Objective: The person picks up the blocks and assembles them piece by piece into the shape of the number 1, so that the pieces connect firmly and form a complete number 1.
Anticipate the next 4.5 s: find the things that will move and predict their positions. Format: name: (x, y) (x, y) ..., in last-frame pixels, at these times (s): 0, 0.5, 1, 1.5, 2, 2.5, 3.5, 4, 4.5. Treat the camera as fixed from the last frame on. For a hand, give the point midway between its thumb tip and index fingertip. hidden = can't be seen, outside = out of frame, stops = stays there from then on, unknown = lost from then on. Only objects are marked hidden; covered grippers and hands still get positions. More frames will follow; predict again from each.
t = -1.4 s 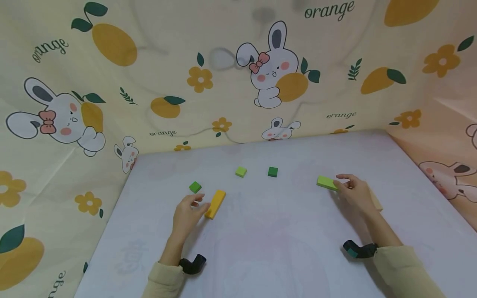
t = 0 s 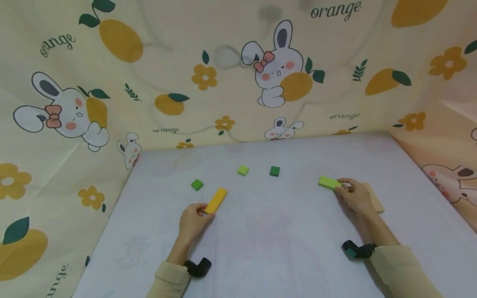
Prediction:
long yellow block: (216, 201) (219, 202) (228, 206) (239, 210) (247, 217) (256, 224) (268, 239) stops
left hand: (215, 211) (216, 210) (225, 213) (234, 217) (242, 222) (250, 228) (260, 239) (260, 243) (260, 244)

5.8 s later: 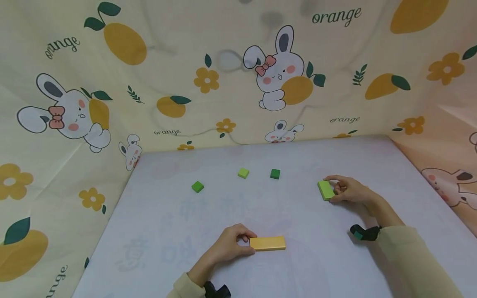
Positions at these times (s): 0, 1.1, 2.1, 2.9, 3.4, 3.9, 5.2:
light green rectangular block: (326, 190) (321, 196) (303, 202) (287, 209) (279, 215) (272, 220) (267, 225)
right hand: (331, 190) (326, 195) (309, 203) (293, 210) (285, 216) (277, 221) (272, 226)

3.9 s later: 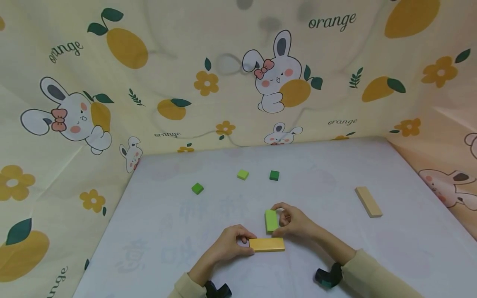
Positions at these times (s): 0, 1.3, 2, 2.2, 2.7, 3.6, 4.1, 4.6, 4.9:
right hand: (277, 222) (271, 226) (271, 223) (277, 220) (301, 209) (341, 197) (362, 193) (371, 196) (372, 197)

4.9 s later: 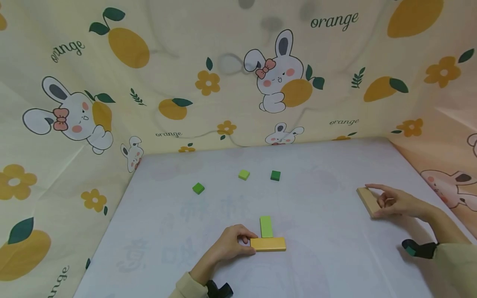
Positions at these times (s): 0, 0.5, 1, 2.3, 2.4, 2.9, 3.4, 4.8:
long natural wood block: (370, 202) (370, 202) (369, 202) (346, 198) (344, 198) (331, 199) (319, 198) (287, 200)
right hand: (374, 197) (373, 199) (373, 201) (351, 199) (349, 199) (336, 199) (324, 199) (292, 200)

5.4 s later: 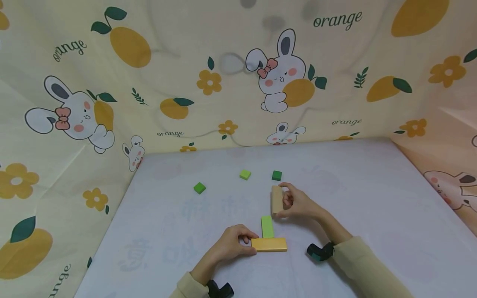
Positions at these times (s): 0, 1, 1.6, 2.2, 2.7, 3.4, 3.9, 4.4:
long natural wood block: (277, 199) (266, 200) stops
right hand: (282, 200) (271, 200) (269, 202) (270, 198) (280, 185) (283, 174) stops

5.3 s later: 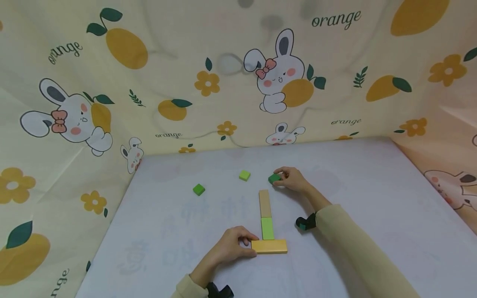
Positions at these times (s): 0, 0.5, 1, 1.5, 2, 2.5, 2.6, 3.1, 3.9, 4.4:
dark green square block: (274, 178) (272, 181) (270, 182) (266, 183) stops
left hand: (262, 247) (262, 247) (262, 247) (262, 247) (262, 247) (262, 247) (262, 247) (262, 247) (260, 239) (254, 214)
right hand: (278, 179) (277, 181) (274, 182) (270, 182) (271, 182) (272, 183) (272, 183) (273, 185) (279, 216) (278, 234)

